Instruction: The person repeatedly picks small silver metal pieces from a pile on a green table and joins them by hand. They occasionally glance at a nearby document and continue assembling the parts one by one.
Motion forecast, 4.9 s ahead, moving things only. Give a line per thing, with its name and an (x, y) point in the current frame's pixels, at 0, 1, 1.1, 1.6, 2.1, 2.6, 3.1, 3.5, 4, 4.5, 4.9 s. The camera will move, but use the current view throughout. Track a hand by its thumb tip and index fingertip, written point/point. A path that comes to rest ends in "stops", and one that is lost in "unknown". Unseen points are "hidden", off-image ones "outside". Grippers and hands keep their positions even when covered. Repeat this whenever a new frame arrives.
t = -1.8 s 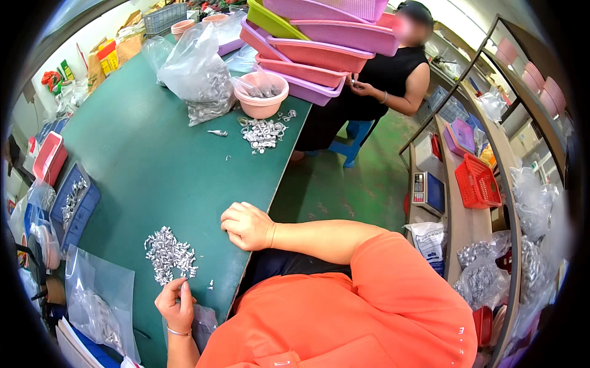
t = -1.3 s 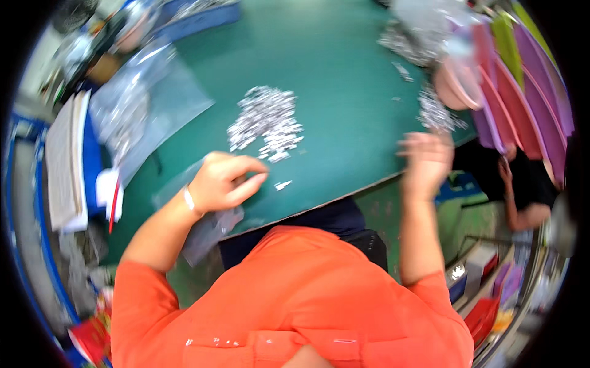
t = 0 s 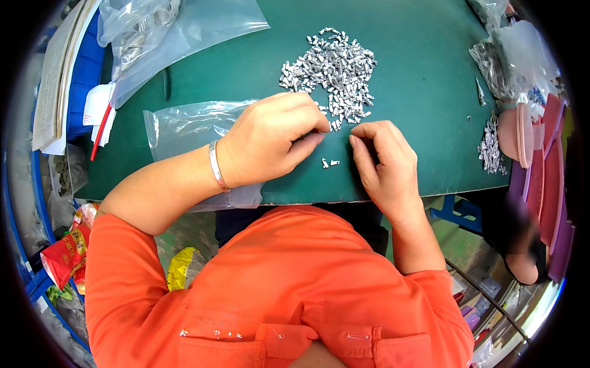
small silver metal piece: hidden hidden hidden hidden (343, 131) (343, 131) (343, 131) (343, 131) (342, 142) (340, 153) (336, 148)
left hand: (314, 134)/(319, 129) (319, 150)/(324, 140) (318, 152)/(324, 143) (315, 149)/(319, 144) (319, 152)/(321, 145) (325, 156)/(323, 151) (321, 156)/(325, 151) (319, 157)/(321, 152) (317, 155)/(319, 152) (321, 156)/(323, 154) (315, 151)/(316, 148)
right hand: (354, 142)/(359, 135) (341, 154)/(350, 150) (339, 156)/(350, 152) (351, 138)/(348, 125) (339, 153)/(345, 148) (340, 154)/(344, 146) (343, 156)/(356, 157) (356, 141)/(359, 134) (356, 144)/(359, 141) (346, 157)/(360, 150) (343, 154)/(350, 152)

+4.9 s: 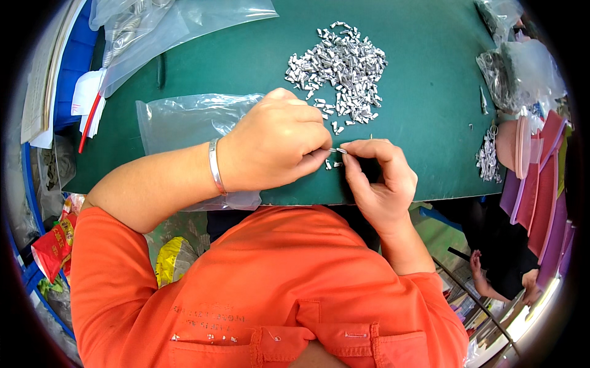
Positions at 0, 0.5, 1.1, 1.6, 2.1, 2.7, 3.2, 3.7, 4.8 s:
small silver metal piece: hidden hidden hidden (343, 150) (340, 149) (326, 148) (324, 151) (328, 147) hidden
small silver metal piece: hidden hidden hidden hidden hidden (340, 129) (340, 129) (337, 133) (334, 148)
left hand: (318, 151)/(320, 148) (320, 155)/(325, 146) (317, 152)/(325, 149) (323, 152)/(328, 146) (321, 152)/(328, 146) (306, 157)/(310, 154) (307, 153)/(308, 151) (309, 152)/(309, 149) (315, 146)/(321, 144)
right hand: (347, 155)/(356, 154) (341, 158)/(353, 152) (348, 147)/(350, 137) (346, 152)/(362, 138) (342, 153)/(355, 147) (338, 150)/(339, 141) (334, 153)/(335, 146) (348, 136)/(348, 126) (345, 151)/(345, 147)

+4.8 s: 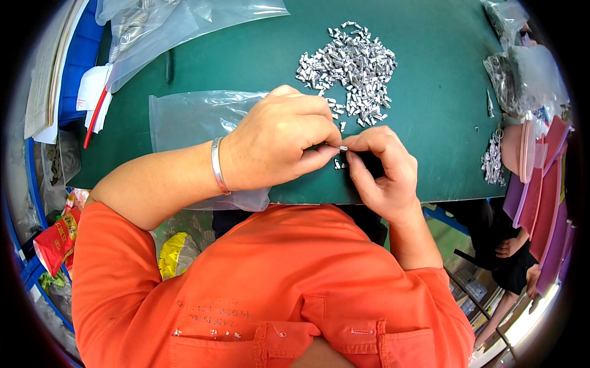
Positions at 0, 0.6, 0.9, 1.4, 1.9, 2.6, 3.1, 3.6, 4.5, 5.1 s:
small silver metal piece: (343, 126) (351, 138) (348, 150) (345, 152) hidden hidden hidden hidden hidden hidden
left hand: (325, 145)/(331, 144) (324, 145)/(330, 143) (331, 159)/(330, 150) (327, 151)/(333, 148) (325, 148)/(335, 147) (309, 159)/(318, 152) (323, 160)/(325, 153) (321, 154)/(328, 151) (315, 160)/(322, 159) (315, 143)/(321, 138)
right hand: (354, 150)/(354, 147) (355, 143)/(359, 138) (353, 154)/(365, 155) (349, 128)/(338, 114) (349, 157)/(353, 148) (348, 164)/(351, 157) (342, 157)/(350, 153) (344, 159)/(347, 150) (356, 156)/(358, 155) (346, 125)/(345, 120)

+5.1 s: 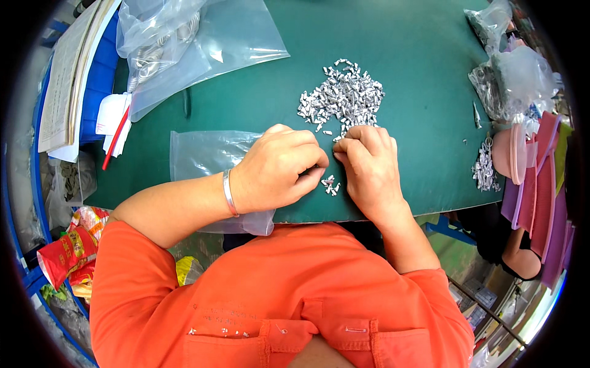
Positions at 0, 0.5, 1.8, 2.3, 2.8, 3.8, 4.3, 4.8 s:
small silver metal piece: (336, 139) (336, 175) (334, 177) (333, 177) (333, 176) (309, 166) stops
left hand: (316, 169)/(320, 165) (323, 179)/(324, 173) (319, 177)/(322, 175) (318, 178)/(321, 176) (320, 179)/(321, 175) (299, 168)/(301, 167) stops
right hand: (342, 152)/(341, 148) (339, 172)/(344, 174) (360, 158)/(357, 151) (354, 158)/(356, 151) (354, 159)/(361, 157) (340, 153)/(341, 152) stops

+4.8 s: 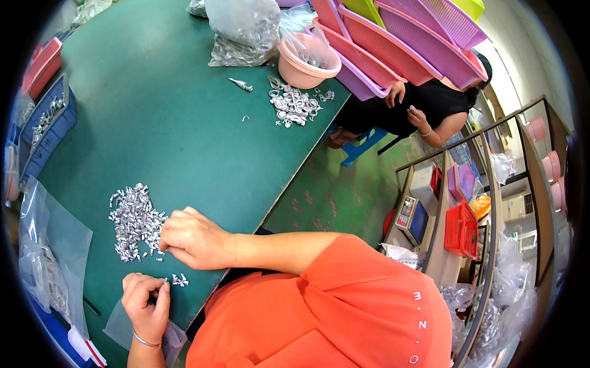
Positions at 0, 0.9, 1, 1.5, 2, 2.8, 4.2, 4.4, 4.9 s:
round silver metal cap: hidden hidden hidden hidden hidden hidden (346, 106) (211, 194) (142, 250)
left hand: (164, 285)/(160, 287) (145, 270)/(144, 270) (145, 267)/(143, 265) (140, 267)/(139, 264) (119, 262)/(113, 253) (122, 264)/(118, 258) (146, 262)/(141, 255) (156, 264)/(138, 248) (150, 264)/(135, 250)
right hand: (172, 248)/(169, 249) (169, 243)/(164, 243) (168, 242)/(164, 240) (361, 126)/(364, 120) (391, 132)/(399, 132) (404, 117)/(418, 123) (348, 105)/(348, 99) (211, 191)/(209, 187) (147, 246)/(133, 241)

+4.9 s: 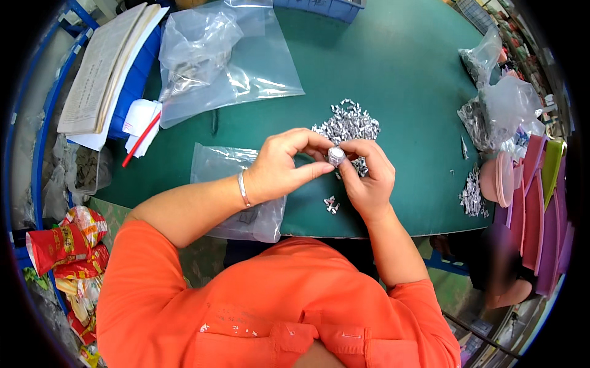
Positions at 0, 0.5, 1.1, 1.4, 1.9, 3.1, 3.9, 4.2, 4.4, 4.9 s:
round silver metal cap: (336, 155) (332, 158) (330, 159) (330, 161) (352, 152) hidden hidden hidden hidden hidden
left hand: (326, 169)/(330, 148) (323, 170)/(326, 149) (322, 169)/(326, 151) (322, 169)/(327, 153) (312, 162)/(315, 144) (309, 160)/(307, 155) (328, 161)/(326, 156) (325, 162)/(326, 156) (310, 157)/(307, 153) (304, 141)/(312, 126)
right hand: (340, 158)/(344, 145) (337, 157)/(339, 151) (333, 157)/(336, 151) (334, 158)/(337, 153) (350, 151)/(354, 144) (486, 257)/(494, 264) unknown

